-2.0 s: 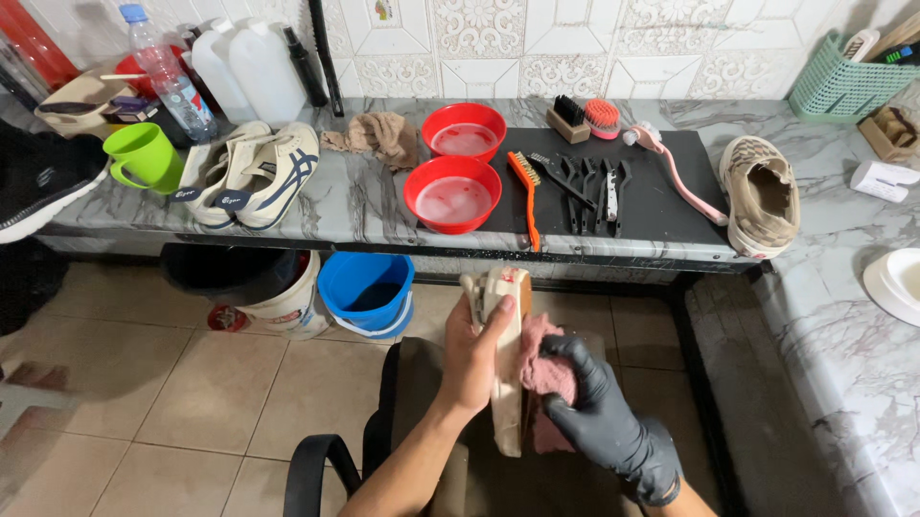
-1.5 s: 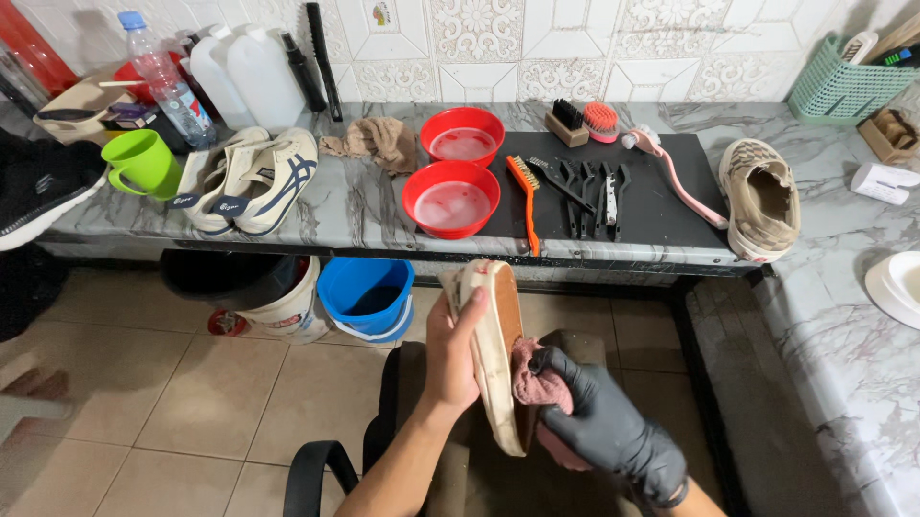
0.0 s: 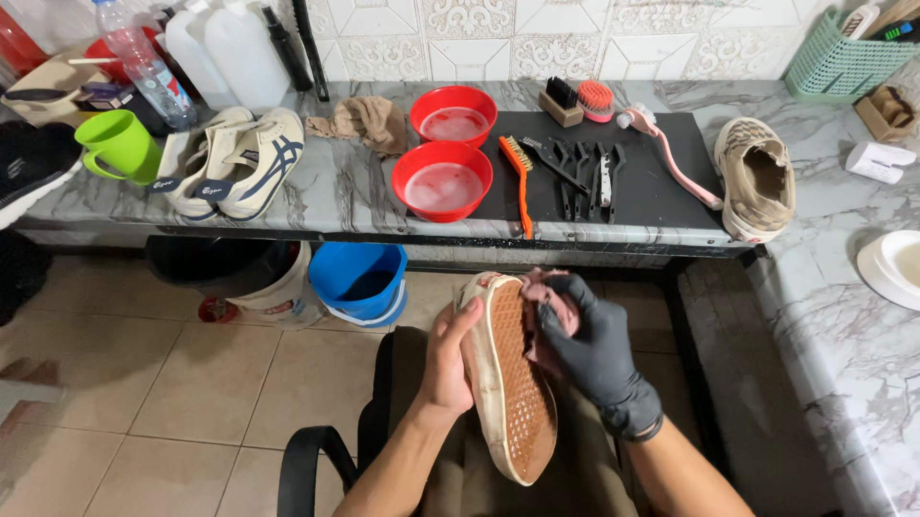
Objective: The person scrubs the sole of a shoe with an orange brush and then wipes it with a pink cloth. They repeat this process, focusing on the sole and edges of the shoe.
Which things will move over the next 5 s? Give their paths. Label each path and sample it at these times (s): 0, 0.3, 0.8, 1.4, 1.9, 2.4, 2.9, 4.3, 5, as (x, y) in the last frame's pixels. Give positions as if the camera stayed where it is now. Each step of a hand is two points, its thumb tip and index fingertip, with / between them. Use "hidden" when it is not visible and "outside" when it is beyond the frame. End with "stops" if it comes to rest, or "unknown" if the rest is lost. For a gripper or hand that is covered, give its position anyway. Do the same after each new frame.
beige slip-on sneaker with brown waffle sole: (510, 376) (512, 378) (504, 371) (514, 379) (522, 362) (511, 370) (511, 356) (488, 356) (471, 341)
pink cloth: (551, 309) (546, 322) (560, 347) (600, 226) (626, 141) (626, 152) (626, 152) (538, 340) (520, 342)
left hand: (492, 302)/(502, 294) (493, 307)/(494, 311) (496, 305)/(500, 292) (510, 306)/(513, 296) (501, 306)/(518, 301) (489, 311)/(503, 307) (498, 290)/(504, 277) (467, 305)/(482, 293) (432, 294)/(451, 279)
right hand: (537, 318)/(542, 293) (527, 326)/(527, 304) (540, 318)/(542, 303) (600, 207)/(620, 187) (624, 168)/(647, 121) (574, 242)/(572, 220) (585, 221)/(602, 197) (534, 352)/(523, 305) (513, 367)/(504, 348)

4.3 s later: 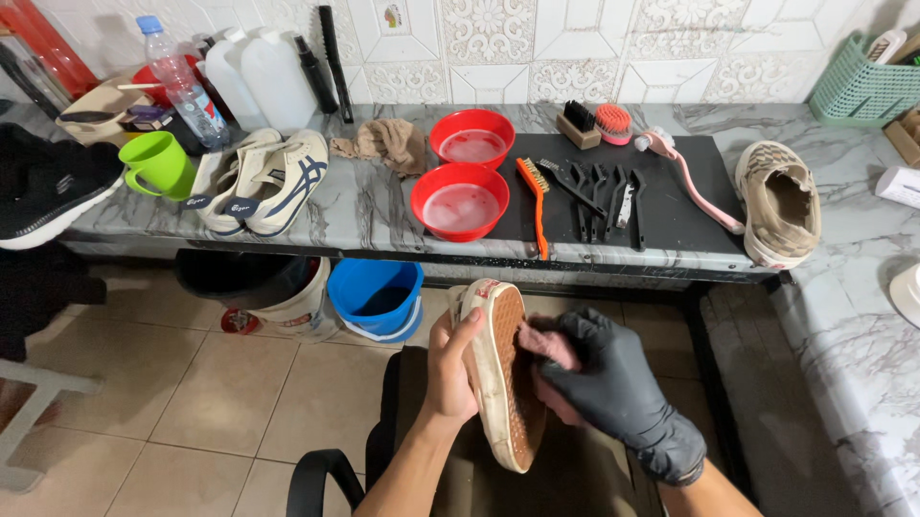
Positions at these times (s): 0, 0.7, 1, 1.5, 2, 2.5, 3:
beige slip-on sneaker with brown waffle sole: (500, 373) (483, 357) (486, 360) (493, 362) (486, 349) (488, 350) (501, 347)
pink cloth: (551, 359) (532, 360) (528, 364) (532, 362) (516, 393) (519, 411) (529, 407)
left hand: (480, 321)/(495, 309) (445, 310)/(464, 295) (451, 314)/(469, 298) (459, 312)/(475, 300) (461, 311)/(472, 302) (466, 312)/(478, 301) (499, 331)/(501, 315)
right hand: (547, 370)/(536, 322) (525, 385)/(517, 365) (533, 379)/(524, 352) (524, 388)/(525, 354) (510, 422)/(501, 395) (519, 421)/(510, 391) (527, 416)/(532, 385)

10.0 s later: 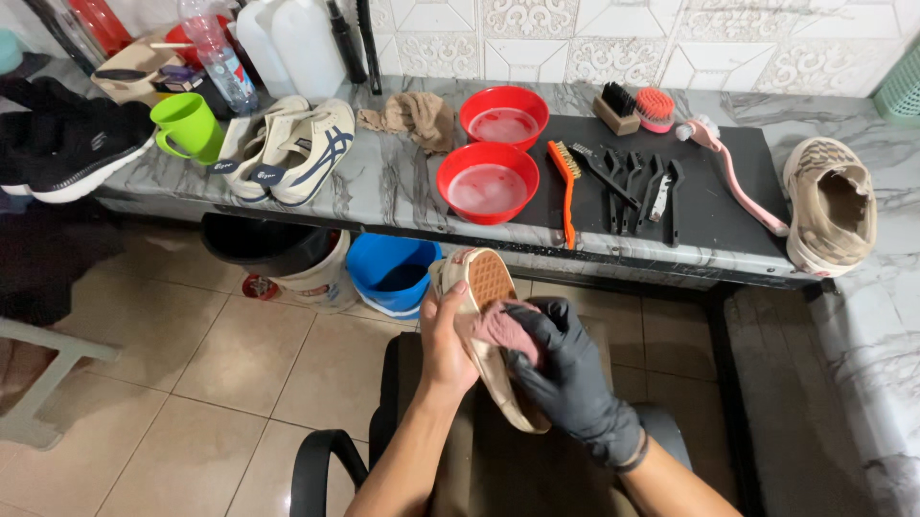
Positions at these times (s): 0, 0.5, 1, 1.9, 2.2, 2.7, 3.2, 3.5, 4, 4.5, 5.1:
beige slip-on sneaker with brown waffle sole: (490, 337) (511, 358) (513, 360) (493, 348) (511, 361) (505, 347) (501, 334) (488, 337) (487, 338) (479, 327) (459, 302)
pink cloth: (506, 329) (537, 298) (526, 309) (542, 335) (563, 304) (535, 330) (553, 333) (529, 350) (541, 338) (555, 328) (528, 346)
left hand: (470, 292)/(465, 264) (487, 294)/(484, 280) (502, 309)/(501, 287) (464, 307)/(481, 284) (502, 323)/(517, 302) (499, 308)/(500, 286) (490, 301)/(492, 283) (465, 297)/(467, 280) (459, 298)/(462, 282) (436, 295)/(439, 278) (394, 288)/(422, 258)
right hand: (509, 360)/(509, 313) (539, 301)/(540, 274) (533, 325)/(535, 288) (548, 357)/(545, 317) (545, 358)/(543, 312) (536, 368)/(532, 341) (516, 377)/(506, 355) (558, 369)/(542, 374) (556, 374)/(544, 336) (561, 350)/(565, 318) (528, 390)/(526, 354)

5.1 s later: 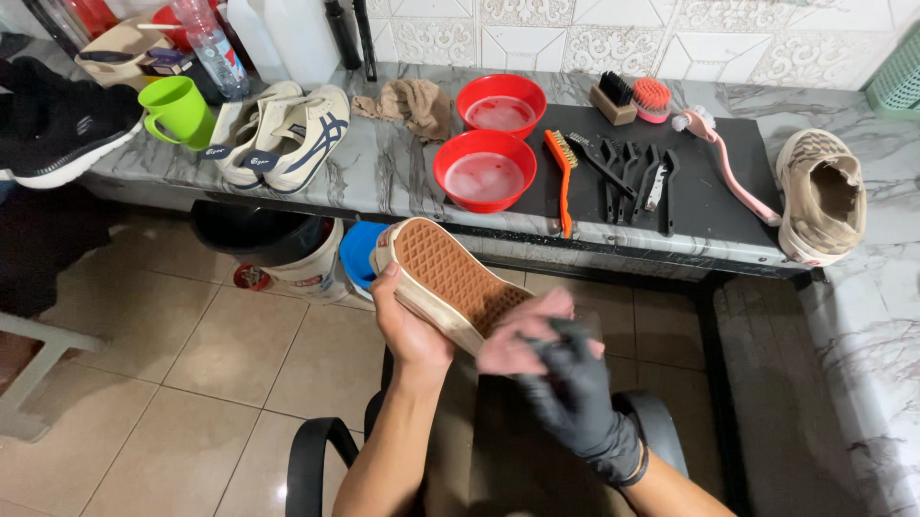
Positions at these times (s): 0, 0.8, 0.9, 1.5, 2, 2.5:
pink cloth: (526, 333) (526, 336) (524, 334) (516, 331) (536, 337) (528, 315)
left hand: (392, 276)/(419, 246) (404, 271)/(438, 246) (412, 277)/(422, 257) (411, 272)/(437, 247) (405, 273)/(412, 255) (441, 285)/(447, 261)
right hand: (526, 376)/(524, 342) (520, 399)/(488, 372) (526, 387)/(500, 367) (524, 356)/(536, 307) (565, 363)/(548, 345) (550, 345)/(539, 331)

